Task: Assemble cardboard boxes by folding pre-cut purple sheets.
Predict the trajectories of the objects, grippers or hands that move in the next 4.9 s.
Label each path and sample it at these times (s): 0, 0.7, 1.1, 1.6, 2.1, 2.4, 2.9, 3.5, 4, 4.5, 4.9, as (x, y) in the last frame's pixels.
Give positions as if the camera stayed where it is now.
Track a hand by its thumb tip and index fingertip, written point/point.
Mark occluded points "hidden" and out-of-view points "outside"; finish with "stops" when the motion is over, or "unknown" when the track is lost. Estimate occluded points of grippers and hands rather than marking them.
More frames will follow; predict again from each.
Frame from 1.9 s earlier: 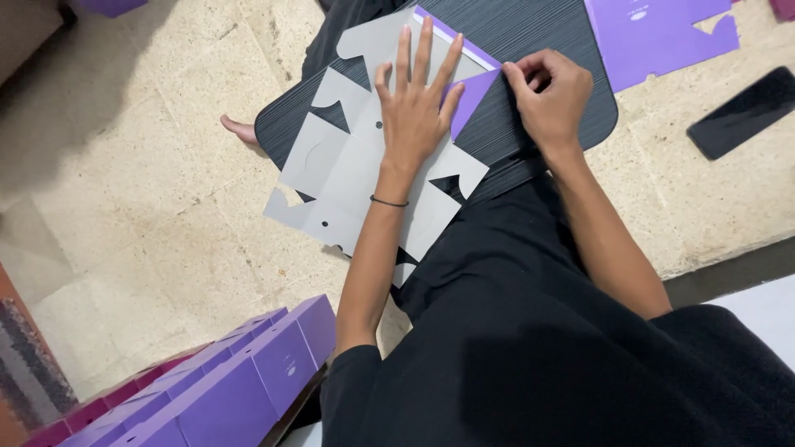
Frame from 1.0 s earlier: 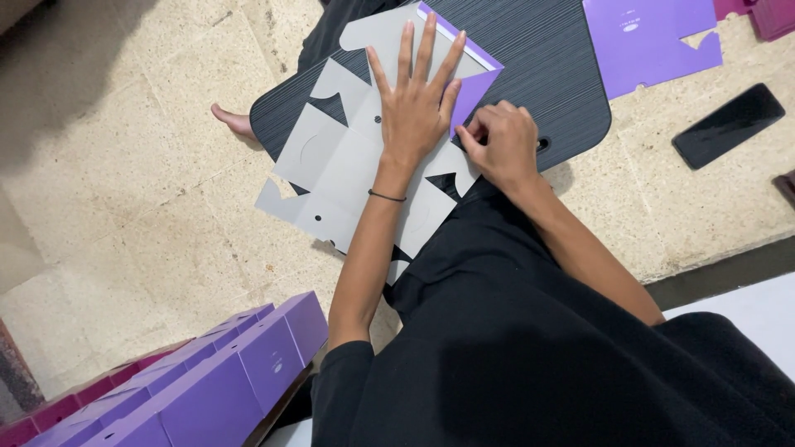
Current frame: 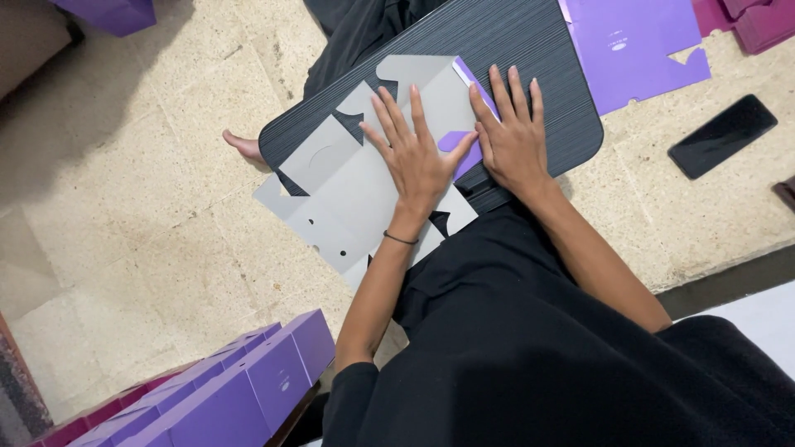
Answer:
left hand: (476, 132)/(410, 86) (471, 146)/(450, 109) (474, 148)/(449, 109) (467, 149)/(447, 107) (468, 146)/(446, 107) (467, 147)/(446, 107) (464, 143)/(445, 105) (466, 145)/(446, 105) (463, 148)/(446, 105) (459, 148)/(445, 106) (477, 140)/(462, 98)
right hand: (477, 122)/(470, 84) (476, 121)/(471, 83) (424, 124)/(408, 94) (450, 100)/(442, 64) (463, 88)/(475, 45) (464, 88)/(450, 59) (461, 89)/(449, 50) (452, 96)/(443, 62) (458, 98)/(449, 56) (460, 92)/(453, 51) (473, 88)/(471, 43)

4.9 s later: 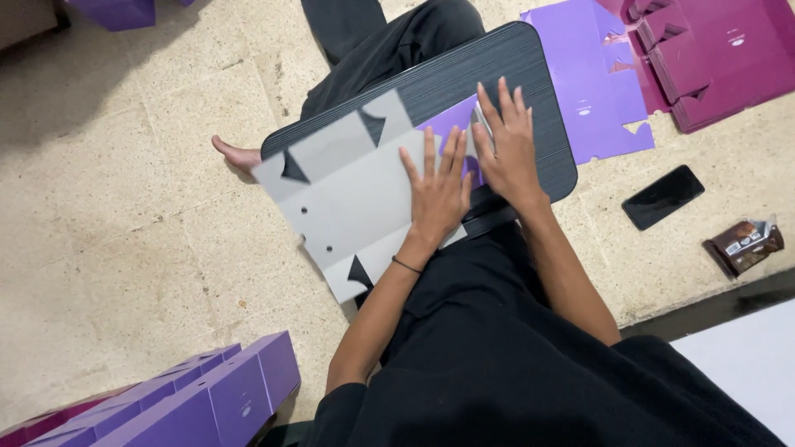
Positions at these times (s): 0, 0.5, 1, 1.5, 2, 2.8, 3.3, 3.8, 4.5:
purple die-cut box sheet with grey inside: (383, 181) (400, 162) (402, 159) (403, 161) (402, 159) (403, 164) (408, 165) (400, 143) (400, 146)
left hand: (472, 172)/(464, 133) (459, 157)/(470, 129) (433, 153)/(413, 116) (442, 167)/(433, 121) (449, 155)/(433, 110) (418, 182)/(426, 135) (454, 214)/(441, 148) (453, 143)/(440, 110) (447, 136)/(441, 108)
right hand: (476, 125)/(478, 86) (472, 141)/(469, 107) (472, 143)/(474, 104) (474, 142)/(473, 103) (474, 143)/(472, 105) stops

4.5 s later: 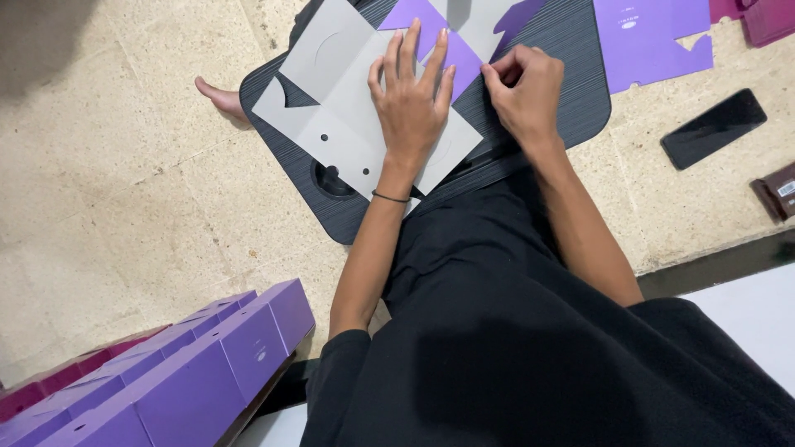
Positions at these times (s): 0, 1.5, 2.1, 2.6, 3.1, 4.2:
purple die-cut box sheet with grey inside: (397, 82) (396, 78) (425, 73) stops
left hand: (453, 67)/(445, 31) (421, 58)/(425, 33) (451, 80)/(473, 44) (450, 80)/(472, 43) (447, 82)/(471, 43) (378, 93)/(321, 66)
right hand: (485, 65)/(494, 79) (453, 108)/(455, 90) (488, 68)/(502, 78) (478, 95)/(496, 111) (465, 131)/(483, 143) (437, 113)/(479, 50)

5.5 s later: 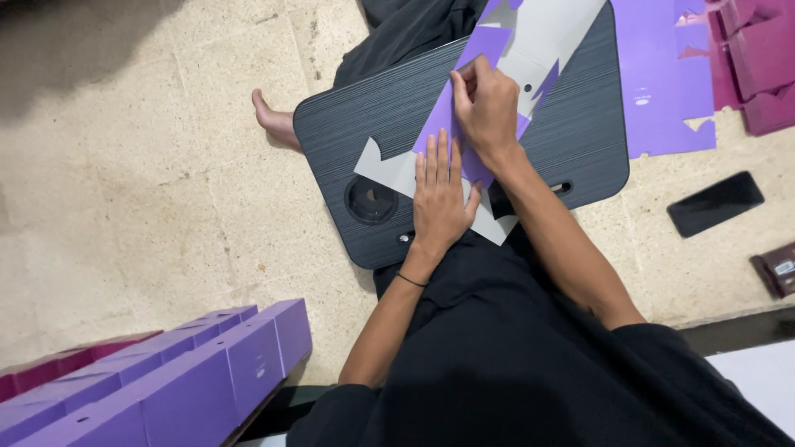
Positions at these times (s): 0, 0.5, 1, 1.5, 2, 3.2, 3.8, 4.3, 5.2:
purple die-cut box sheet with grey inside: (484, 109) (482, 111) (485, 100) (482, 86) (515, 63) (516, 60) (500, 77) (478, 76) (476, 74)
left hand: (481, 179)/(456, 138) (480, 175)/(452, 143) (474, 177)/(465, 164) (480, 179)/(482, 153) (454, 157)/(479, 134) (427, 166)/(433, 149) (421, 156)/(409, 162) (452, 157)/(471, 115) (482, 165)/(477, 122)
right hand: (453, 72)/(462, 82) (439, 85)/(454, 100) (431, 121)/(440, 122) (438, 154)/(439, 141) (472, 153)/(483, 107) (441, 153)/(472, 114) (438, 151)/(465, 112) (463, 153)/(472, 116) (505, 173)/(496, 161)

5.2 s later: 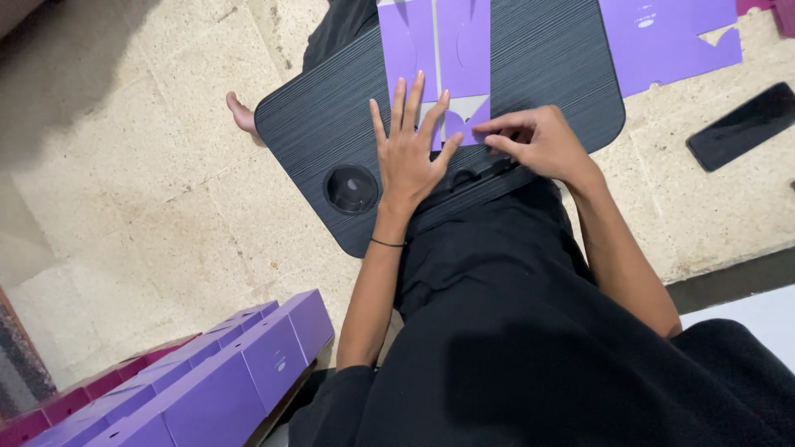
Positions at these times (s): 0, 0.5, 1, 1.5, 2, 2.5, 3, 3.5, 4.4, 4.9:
purple die-cut box sheet with grey inside: (436, 37) (436, 37) (435, 36) (433, 31) (439, 10) (374, 70) (359, 81) (364, 90) (381, 114) (378, 121)
left hand: (461, 136)/(449, 90) (456, 128)/(453, 88) (455, 127)/(452, 87) (456, 125)/(452, 85) (452, 124)/(454, 86) (474, 129)/(425, 90) (478, 116)/(419, 78) (388, 150)/(349, 122) (429, 147)/(414, 153) (427, 154)/(416, 158)
right hand: (486, 141)/(475, 130) (483, 91)/(498, 101) (483, 98)/(498, 109) (482, 121)/(498, 131) (477, 160)/(481, 161) (476, 162)/(479, 162) (477, 140)/(481, 112) (494, 120)/(490, 118) (494, 129)/(510, 121) (473, 145)/(466, 152)

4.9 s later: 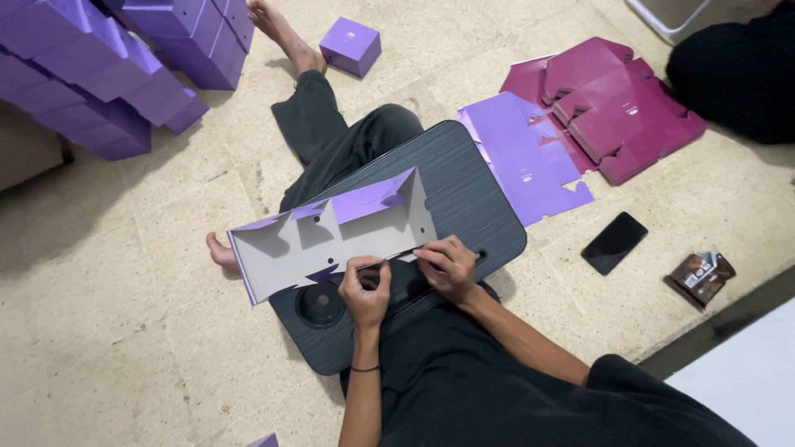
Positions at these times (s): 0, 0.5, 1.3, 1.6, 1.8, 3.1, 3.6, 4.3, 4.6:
purple die-cut box sheet with grey inside: (345, 236) (338, 243) (337, 235) (338, 240) (342, 258) (340, 301) (368, 286) (374, 286) (385, 289)
left hand: (385, 261)/(376, 264) (383, 263)/(376, 267) (382, 262)/(376, 265) (382, 270)/(371, 268) (364, 305)/(339, 293) (333, 314)/(300, 297) (376, 306)/(348, 283) (387, 316)/(380, 291) (416, 345)/(378, 290)
right hand: (420, 250)/(414, 254) (410, 249)/(406, 252) (411, 250)/(400, 253) (408, 259)/(407, 259) (411, 267)/(411, 265) (401, 280)/(402, 278) (398, 283)/(425, 290) (392, 287)/(423, 302) (389, 283)/(415, 299)

